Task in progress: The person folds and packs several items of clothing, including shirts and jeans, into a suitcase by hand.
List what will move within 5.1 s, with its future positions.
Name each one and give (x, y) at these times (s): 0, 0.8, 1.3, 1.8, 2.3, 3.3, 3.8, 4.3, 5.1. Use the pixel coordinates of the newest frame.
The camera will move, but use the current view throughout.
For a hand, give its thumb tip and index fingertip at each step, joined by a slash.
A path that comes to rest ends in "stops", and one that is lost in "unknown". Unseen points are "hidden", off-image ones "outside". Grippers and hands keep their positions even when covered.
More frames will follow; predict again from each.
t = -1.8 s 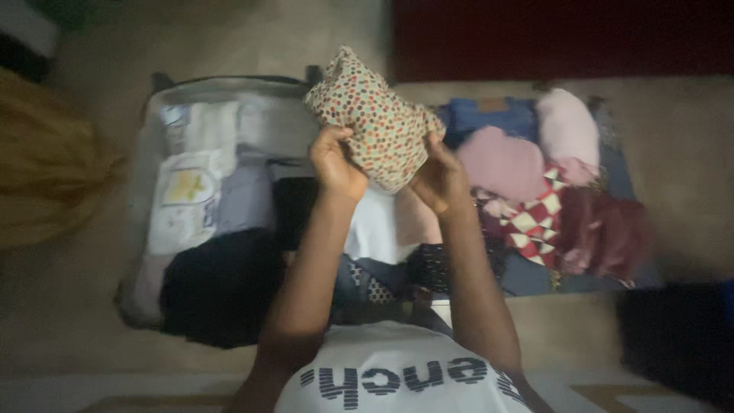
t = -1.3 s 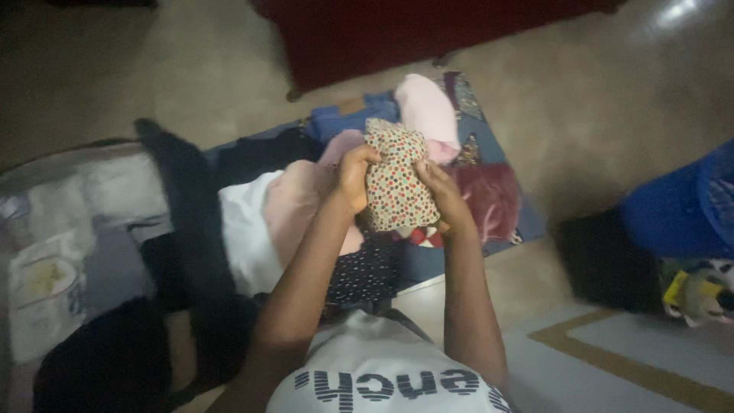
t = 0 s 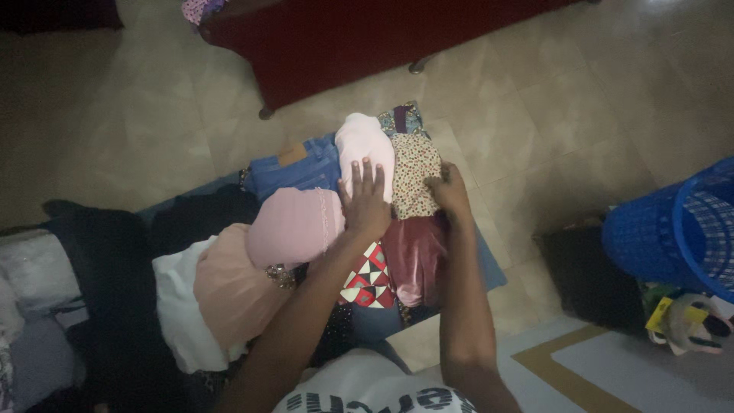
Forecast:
cream polka-dot garment: (415, 176) (416, 197) stops
plain black garment: outside outside outside outside outside (166, 323) (316, 277) (334, 330) (334, 330)
white lemon-print shirt: outside outside outside outside outside hidden hidden hidden (31, 370)
left hand: (386, 205)/(378, 164) (318, 240)/(298, 201) (182, 302)/(134, 278) (95, 380)/(77, 373) outside/(42, 411) (181, 318)/(197, 281) (326, 279)/(325, 246) (252, 272)/(222, 246) outside
right hand: (427, 178)/(436, 162) (329, 234)/(333, 197) (208, 303)/(198, 263) (103, 402)/(109, 363) outside/(104, 405) (259, 299)/(271, 263) (325, 276)/(337, 244) (253, 283)/(266, 240) (97, 368)/(84, 353)

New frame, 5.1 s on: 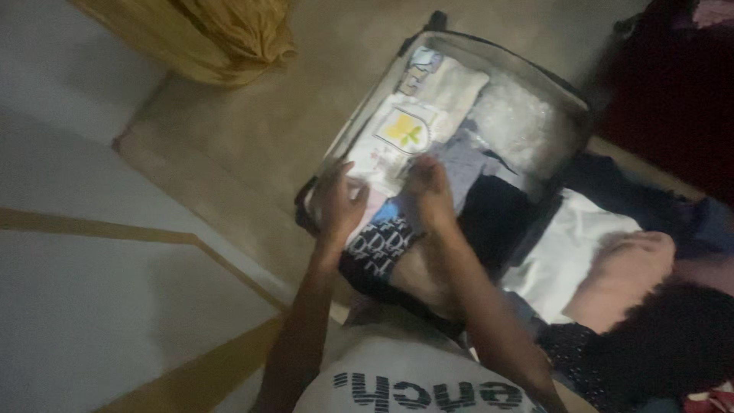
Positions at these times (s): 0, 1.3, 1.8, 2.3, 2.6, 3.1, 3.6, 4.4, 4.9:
white lemon-print shirt: (392, 140) (639, 267) outside (729, 375) outside stops
black garment with pale band: (495, 218) (495, 218) (495, 218) (495, 218) (495, 218) (495, 218) (491, 232) (455, 251) (541, 270)
left hand: (368, 187)/(353, 164) (605, 262)/(599, 242) outside (691, 362)/(685, 325) (699, 354)/(705, 317) (496, 213)/(485, 192) (484, 228)/(470, 210) (473, 242)/(476, 222) (575, 278)/(594, 253)
right hand: (407, 178)/(414, 160) (675, 264)/(665, 241) outside outside outside (545, 248)/(573, 230) (498, 246)/(518, 233) (497, 270)/(518, 260) (588, 313)/(560, 274)

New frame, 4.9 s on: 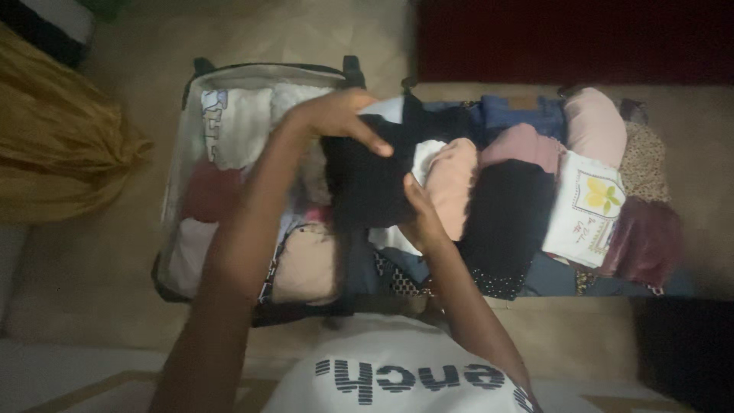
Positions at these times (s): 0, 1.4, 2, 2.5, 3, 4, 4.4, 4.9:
black garment with pale band: (373, 170) (359, 186) stops
white ruffled top: (296, 101) (296, 101) (290, 101) (264, 101) (394, 129) (418, 164) (413, 176) (413, 176)
left hand: (379, 155)/(391, 130) (303, 156)/(292, 145) (297, 168)/(285, 155) (293, 155)/(302, 150) (368, 138)/(374, 122) (396, 202)/(391, 186) (264, 184)/(256, 171) (212, 160)/(205, 150)
right hand: (412, 177)/(390, 164) (326, 165)/(328, 160) (327, 100)/(325, 104) (323, 105)/(313, 103) (435, 166)/(433, 149) (391, 182)/(396, 161) (284, 180)/(279, 165) (244, 113)/(247, 105)

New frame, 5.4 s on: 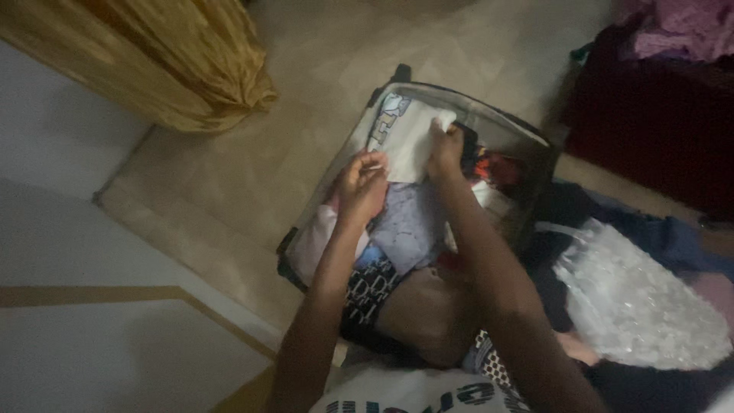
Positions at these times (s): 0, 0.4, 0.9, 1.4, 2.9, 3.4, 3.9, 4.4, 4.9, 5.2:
cream shirt with cartoon lettering: (409, 138) (498, 150) outside (714, 357) outside stops
lavender-gray garment: (409, 224) (409, 224) (409, 224) (409, 224) (394, 215) (481, 244) (723, 368) (714, 352) (674, 371) (674, 371)
left hand: (384, 168)/(379, 155) (462, 183)/(430, 157) outside/(728, 281) (685, 366)/(667, 345) (386, 237)/(368, 220) (476, 252)/(466, 220) (716, 395)/(703, 349) (701, 371)/(714, 340) (429, 239)/(417, 221) (356, 227)/(340, 213)
right hand: (436, 118)/(441, 121) (542, 143)/(533, 142) outside outside (404, 218)/(409, 217) (519, 242)/(514, 226) outside outside (454, 267)/(454, 250) (367, 230)/(370, 220)

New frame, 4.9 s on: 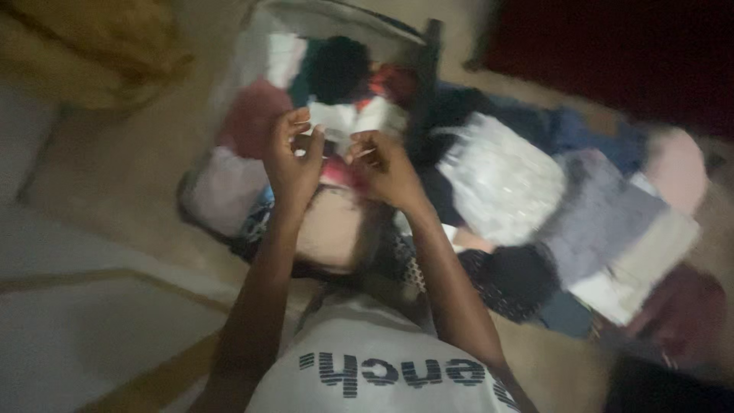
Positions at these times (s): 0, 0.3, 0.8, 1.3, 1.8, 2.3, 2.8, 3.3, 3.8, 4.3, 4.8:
coral folded garment: (252, 118) (252, 118) (253, 121) (246, 114) (267, 114) (335, 140) (642, 221) outside (676, 290) (669, 349) (669, 349)
left hand: (321, 132)/(305, 115) (270, 149)/(252, 138) (252, 156)/(238, 145) (243, 131)/(220, 117) (249, 144)/(231, 132) (306, 128)/(311, 119) (600, 195)/(589, 167) (723, 271)/(686, 234) (649, 277)/(628, 243) (561, 221)/(546, 186) (305, 199)/(279, 180)
right hand: (356, 161)/(355, 145) (289, 155)/(290, 144) (268, 132)/(275, 124) (262, 130)/(270, 129) (265, 125)/(296, 111) (357, 147)/(358, 118) (645, 227)/(655, 185) outside (690, 281)/(714, 284) (598, 225)/(631, 210) (305, 226)/(314, 189)

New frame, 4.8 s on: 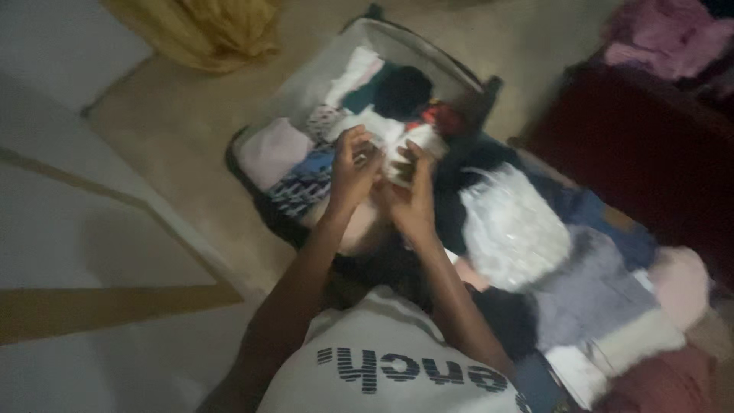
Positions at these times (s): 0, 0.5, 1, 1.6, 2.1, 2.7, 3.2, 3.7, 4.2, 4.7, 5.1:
pale lilac-pink garment: (273, 153) (291, 167) (307, 159) (542, 245) (672, 336) (639, 377) stops
black and blue Dior-print garment: (304, 184) (304, 184) (304, 184) hidden hidden hidden hidden (303, 233) (353, 226) (541, 275) (532, 274)
left hand: (384, 154)/(364, 128) (279, 139)/(263, 128) (290, 130)/(282, 119) (528, 239)/(534, 207) (679, 340)/(654, 306) (601, 311)/(594, 272) (389, 185)/(380, 167) (318, 221)/(312, 190) (362, 211)/(351, 173) (529, 226)/(515, 211) (508, 239)/(497, 210)
right hand: (383, 176)/(406, 143) (295, 151)/(308, 132) (311, 143)/(337, 133) (568, 220)/(573, 204) (721, 350)/outside (651, 296)/(680, 288) (396, 220)/(408, 198) (332, 223)/(340, 202) (374, 223)/(394, 198) (547, 267)/(550, 255) (535, 274)/(572, 270)

